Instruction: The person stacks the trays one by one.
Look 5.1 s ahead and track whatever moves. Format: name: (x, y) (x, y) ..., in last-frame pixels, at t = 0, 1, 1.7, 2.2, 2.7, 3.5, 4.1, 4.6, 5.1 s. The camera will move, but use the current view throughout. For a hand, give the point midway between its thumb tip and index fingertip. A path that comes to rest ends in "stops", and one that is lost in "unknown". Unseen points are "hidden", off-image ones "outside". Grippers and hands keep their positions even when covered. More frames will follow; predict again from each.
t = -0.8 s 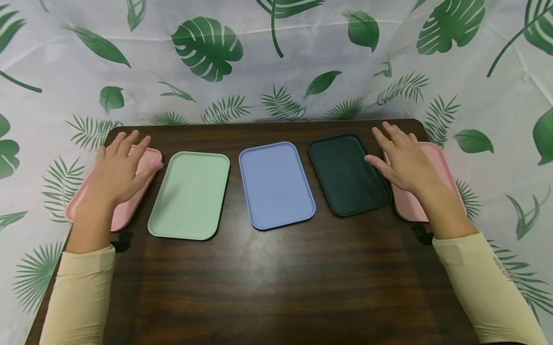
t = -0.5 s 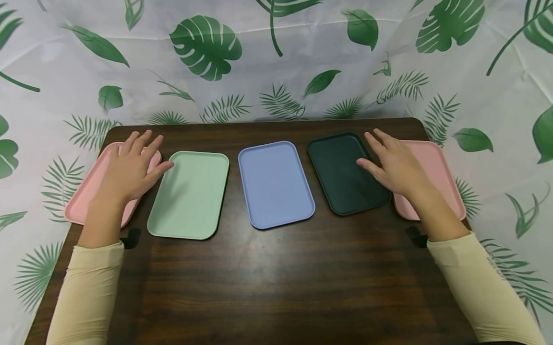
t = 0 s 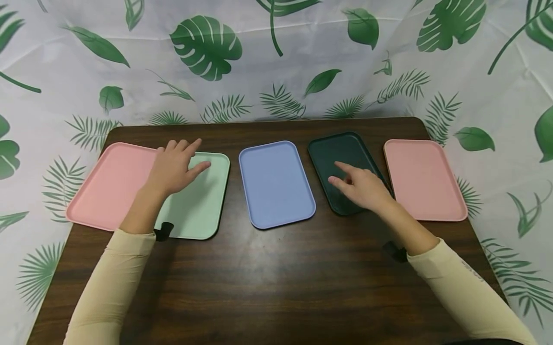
blue tray: (277, 185) (278, 185) (277, 184) (273, 181) (273, 181) (275, 181) (276, 181) (281, 183) (291, 188)
left hand: (208, 152) (249, 155) (250, 149) (250, 143) (251, 143) (250, 144) (250, 144) (248, 144) (239, 140)
right hand: (335, 171) (313, 196) (313, 198) (305, 200) (305, 200) (305, 200) (304, 200) (305, 201) (313, 208)

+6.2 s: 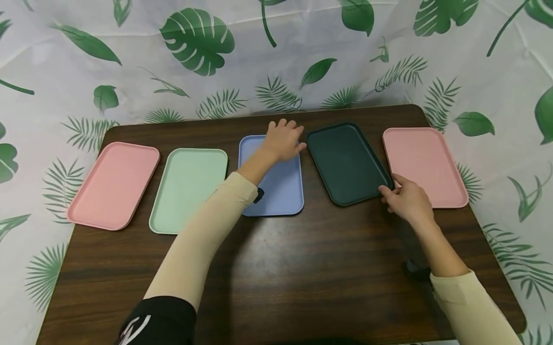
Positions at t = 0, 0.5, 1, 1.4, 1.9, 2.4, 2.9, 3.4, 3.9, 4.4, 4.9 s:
dark green tray: (349, 164) (349, 164) (349, 164) (347, 164) (347, 166) (351, 164) (348, 159) (324, 156) (299, 162) (277, 169) (272, 173)
left hand: (307, 136) (318, 144) (316, 146) (316, 145) (315, 147) (317, 143) (312, 128) (286, 121) (262, 126) (251, 129) (251, 131)
right hand: (389, 179) (388, 179) (386, 181) (385, 183) (385, 184) (389, 181) (390, 177) (368, 176) (342, 181) (314, 195) (305, 201)

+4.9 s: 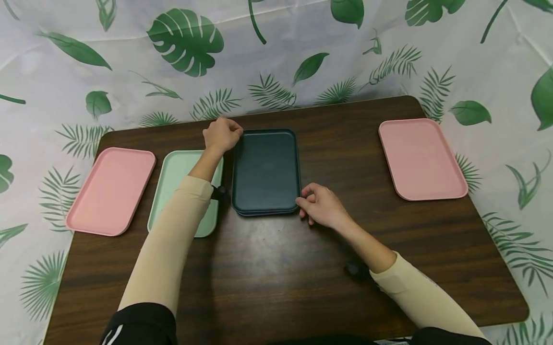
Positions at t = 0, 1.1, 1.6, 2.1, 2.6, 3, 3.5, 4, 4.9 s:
left hand: (245, 130) (243, 133) (243, 134) (243, 134) (244, 134) (254, 130) (293, 136) (369, 173) (400, 193)
right hand: (301, 199) (302, 200) (302, 200) (302, 200) (303, 199) (309, 198) (342, 191) (406, 181) (470, 183)

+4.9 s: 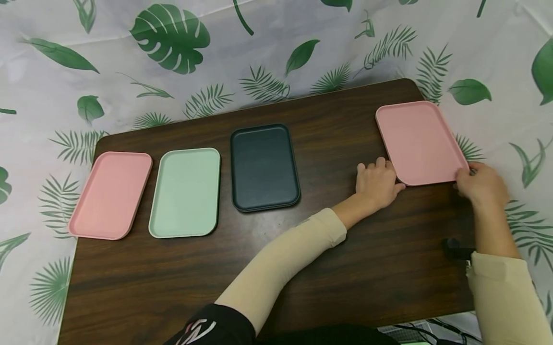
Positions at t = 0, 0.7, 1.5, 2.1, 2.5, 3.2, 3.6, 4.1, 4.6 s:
pink tray: (421, 143) (419, 145) (411, 139) (387, 126) (351, 126) (289, 149) (269, 167) (259, 165) (260, 164)
left hand: (399, 181) (395, 180) (387, 171) (359, 159) (324, 160) (262, 187) (244, 207) (233, 203) (233, 197)
right hand: (471, 166) (462, 174) (452, 170) (428, 160) (393, 160) (330, 180) (309, 194) (297, 196) (296, 192)

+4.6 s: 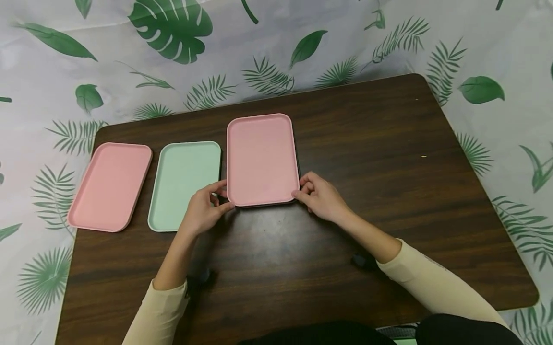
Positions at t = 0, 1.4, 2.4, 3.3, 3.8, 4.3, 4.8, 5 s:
left hand: (234, 193) (239, 192) (238, 193) (170, 174) (159, 153) (168, 144) stops
right hand: (298, 190) (301, 189) (302, 188) (261, 220) (226, 229) (212, 225) (210, 222) (211, 220)

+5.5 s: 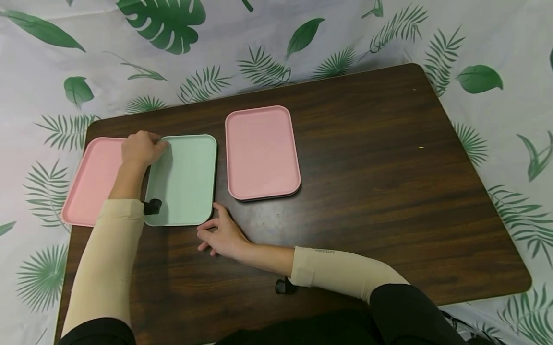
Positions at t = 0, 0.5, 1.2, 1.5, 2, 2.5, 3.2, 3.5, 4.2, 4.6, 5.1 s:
mint green tray: (181, 180) (180, 183) (176, 180) (179, 174) (201, 161) (230, 151) (264, 146) stops
left hand: (166, 139) (162, 142) (148, 137) (147, 132) (166, 119) (191, 112) (227, 111) stops
right hand: (208, 216) (211, 215) (211, 211) (216, 207) (242, 196) (276, 185) (305, 176) (304, 178) (297, 179) stops

